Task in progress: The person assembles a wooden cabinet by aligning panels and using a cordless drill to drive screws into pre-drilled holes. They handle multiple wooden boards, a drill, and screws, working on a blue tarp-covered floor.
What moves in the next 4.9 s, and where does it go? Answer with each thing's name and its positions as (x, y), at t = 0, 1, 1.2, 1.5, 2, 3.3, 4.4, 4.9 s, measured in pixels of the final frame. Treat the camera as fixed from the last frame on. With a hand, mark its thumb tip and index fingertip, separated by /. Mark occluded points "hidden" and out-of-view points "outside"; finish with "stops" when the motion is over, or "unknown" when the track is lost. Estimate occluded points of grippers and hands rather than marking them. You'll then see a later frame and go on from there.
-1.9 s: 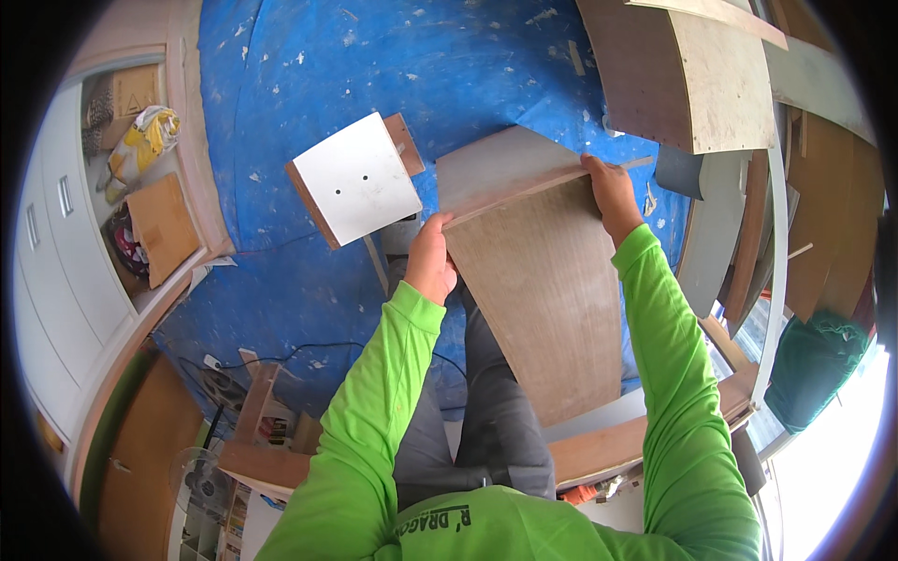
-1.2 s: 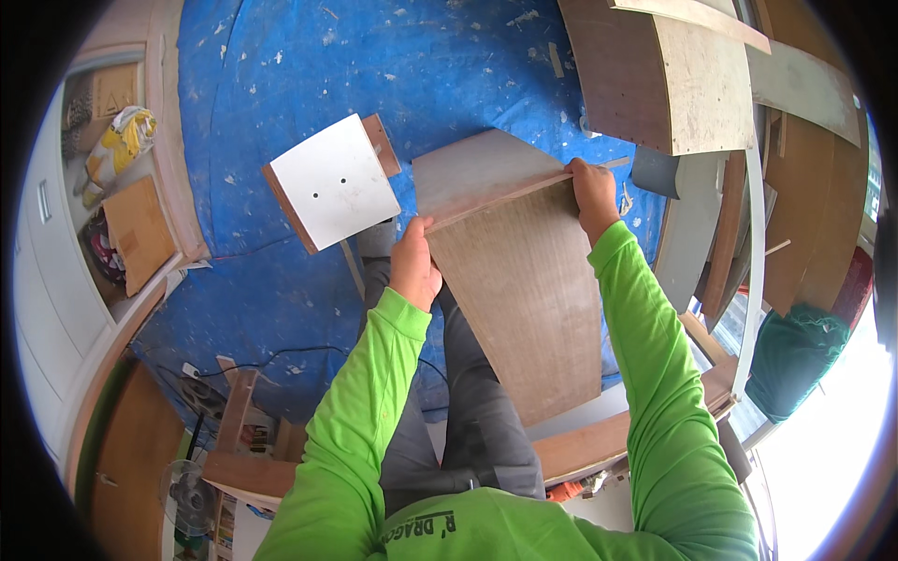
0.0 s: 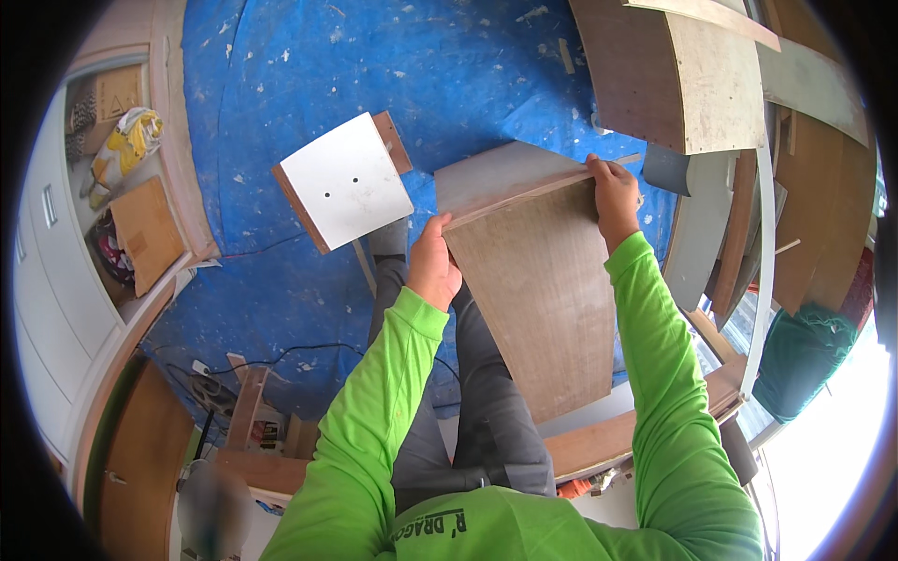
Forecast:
left hand: (442, 213)/(456, 211) (437, 250)/(431, 235) (449, 243)/(431, 220) (450, 240)/(440, 225) (457, 237)/(449, 222) (529, 203)/(518, 204) (517, 205)/(509, 197) (510, 203)/(500, 193)
right hand: (595, 159)/(589, 168) (597, 159)/(589, 172) (595, 158)/(588, 171) (600, 159)/(595, 164) (608, 158)/(602, 166) (610, 164)/(608, 160) (596, 179)/(591, 173) (591, 173)/(584, 162)

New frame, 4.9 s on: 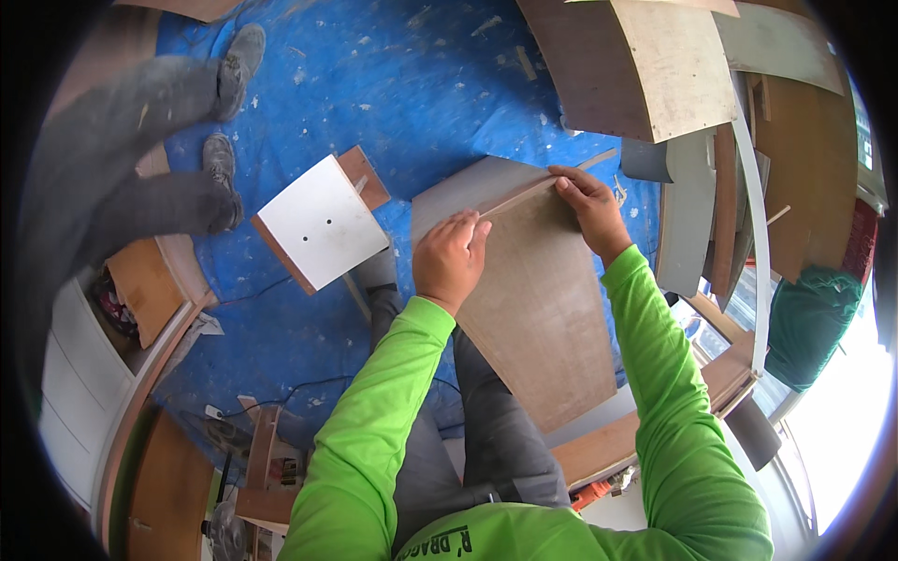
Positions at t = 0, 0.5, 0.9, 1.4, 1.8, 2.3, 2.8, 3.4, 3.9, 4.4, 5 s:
left hand: (480, 224)/(471, 215) (416, 240)/(437, 248) (422, 241)/(433, 244) (424, 241)/(434, 244) (422, 241)/(433, 243) (481, 239)/(471, 216) (490, 231)/(480, 214) (511, 224)/(497, 200) (524, 218)/(509, 196) unknown

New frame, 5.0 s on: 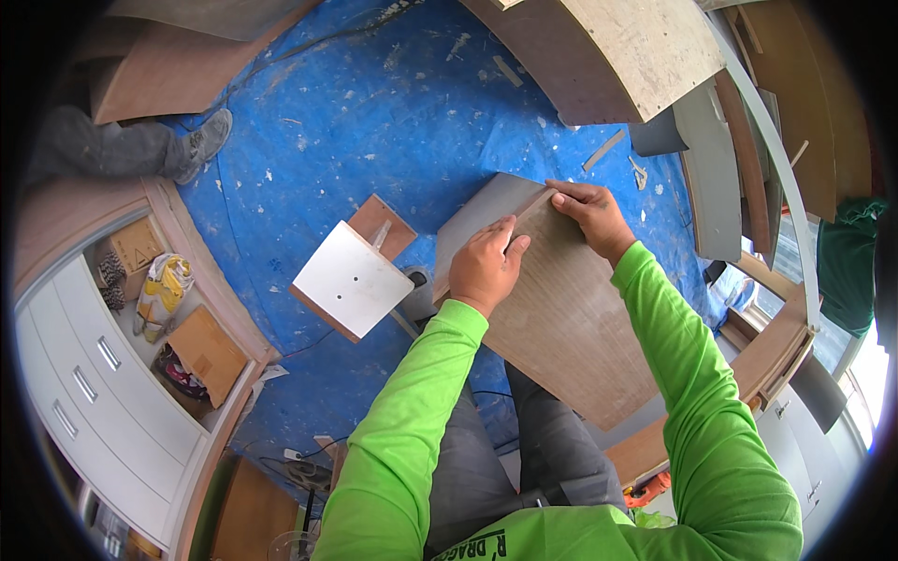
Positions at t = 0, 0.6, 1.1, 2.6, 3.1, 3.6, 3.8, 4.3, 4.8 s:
U-shaped wooden cabinet frame: (558, 302) (558, 303) (588, 337) (578, 334) (569, 334) (589, 339) (561, 330) (540, 327) (540, 331)
left hand: (525, 239)/(509, 220) (524, 240)/(510, 222) (505, 229)/(489, 212) (470, 213)/(458, 210) (463, 218)/(454, 215) (488, 223)/(473, 214) (484, 218)/(468, 206) (466, 211)/(450, 202) (461, 217)/(451, 208)
right hand: (554, 196)/(547, 186) (551, 197)/(547, 189) (642, 392)/(650, 389) (636, 394)/(613, 388) (644, 399)/(621, 389) (657, 372)/(661, 362) (622, 398)/(628, 388) (542, 460)/(548, 434) (559, 458)/(564, 434)

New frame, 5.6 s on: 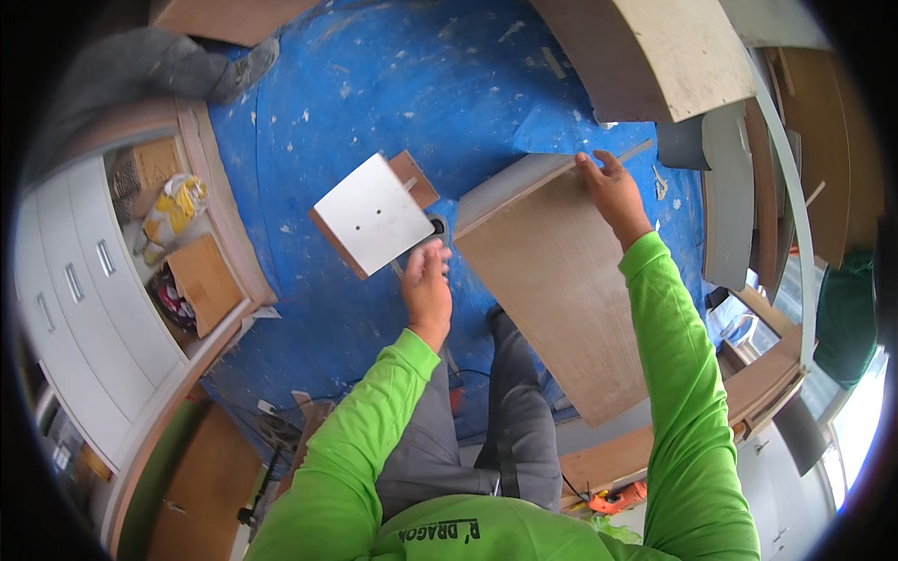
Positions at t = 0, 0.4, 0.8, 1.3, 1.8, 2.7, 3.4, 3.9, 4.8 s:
U-shaped wooden cabinet frame: (558, 280) (570, 276) (579, 274) (578, 275) (569, 279) (566, 282) (590, 290) stops
left hand: (437, 244)/(445, 239) (457, 226)/(475, 244) (467, 227)/(468, 246) (470, 229)/(468, 244) (495, 227)/(490, 212) (539, 201)/(534, 189) (418, 419)/(418, 380) (355, 425)/(356, 425) (312, 465)/(325, 460)
right hand: (583, 158)/(596, 156) (578, 151)/(585, 157) (584, 153)/(593, 168) (584, 154)/(593, 168) (587, 165)/(596, 168) (580, 181)/(594, 167) (556, 411)/(569, 399) (635, 435)/(621, 458) (523, 463)/(524, 451)

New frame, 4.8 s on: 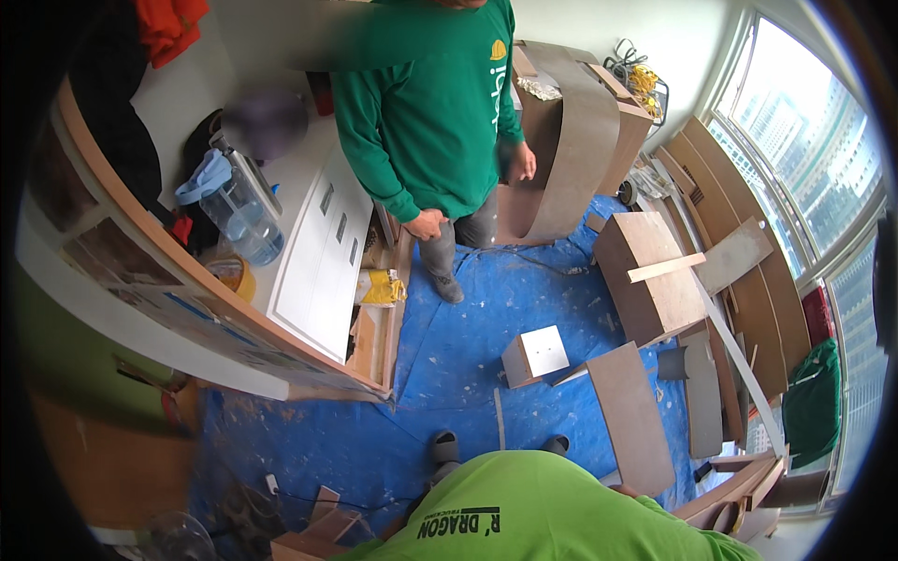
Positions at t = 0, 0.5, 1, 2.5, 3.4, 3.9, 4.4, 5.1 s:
left hand: (407, 501)/(414, 507) (405, 478)/(402, 483) (435, 461)/(428, 459) (525, 470)/(516, 470) (693, 241)/(655, 189) (562, 425)/(542, 433) (522, 474)/(504, 472) (510, 471)/(493, 470)
right hand: (602, 503)/(600, 499) (552, 497)/(540, 505) (588, 494)/(580, 512) (622, 502)/(620, 503) (598, 523)/(597, 526) (616, 502)/(618, 500) (645, 476)/(644, 479) (624, 469)/(620, 476)

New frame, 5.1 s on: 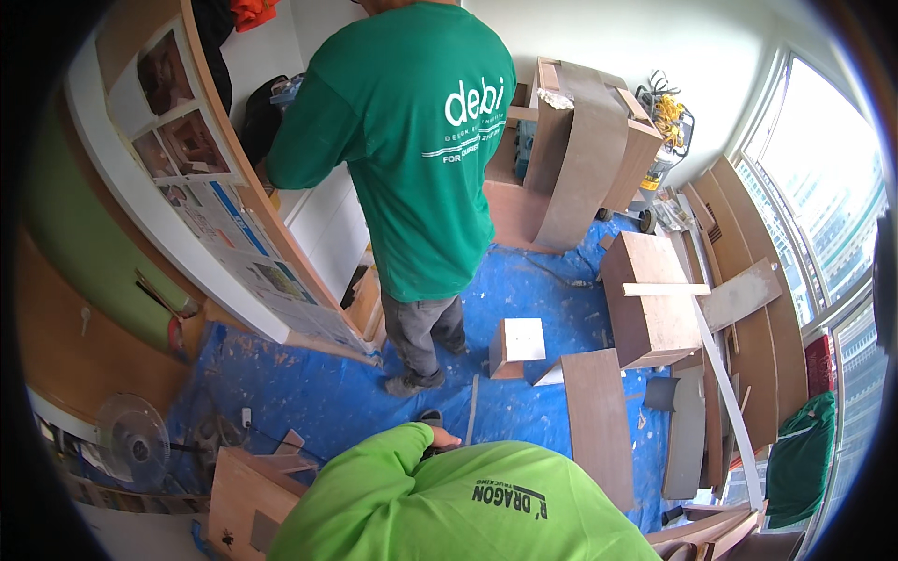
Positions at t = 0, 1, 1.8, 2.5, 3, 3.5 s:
small black screws: hidden hidden hidden (258, 537) (235, 522) (233, 525)
left hand: (461, 443)/(448, 442) (438, 413)/(440, 406) (481, 402)/(481, 396) (483, 471)/(484, 463) (468, 485)/(469, 476) (487, 484)/(487, 472)
right hand: (578, 475)/(574, 484) (543, 491)/(557, 486) (437, 539)/(437, 545) (275, 540)/(276, 536) (239, 527)/(240, 522) (239, 529)/(238, 521)

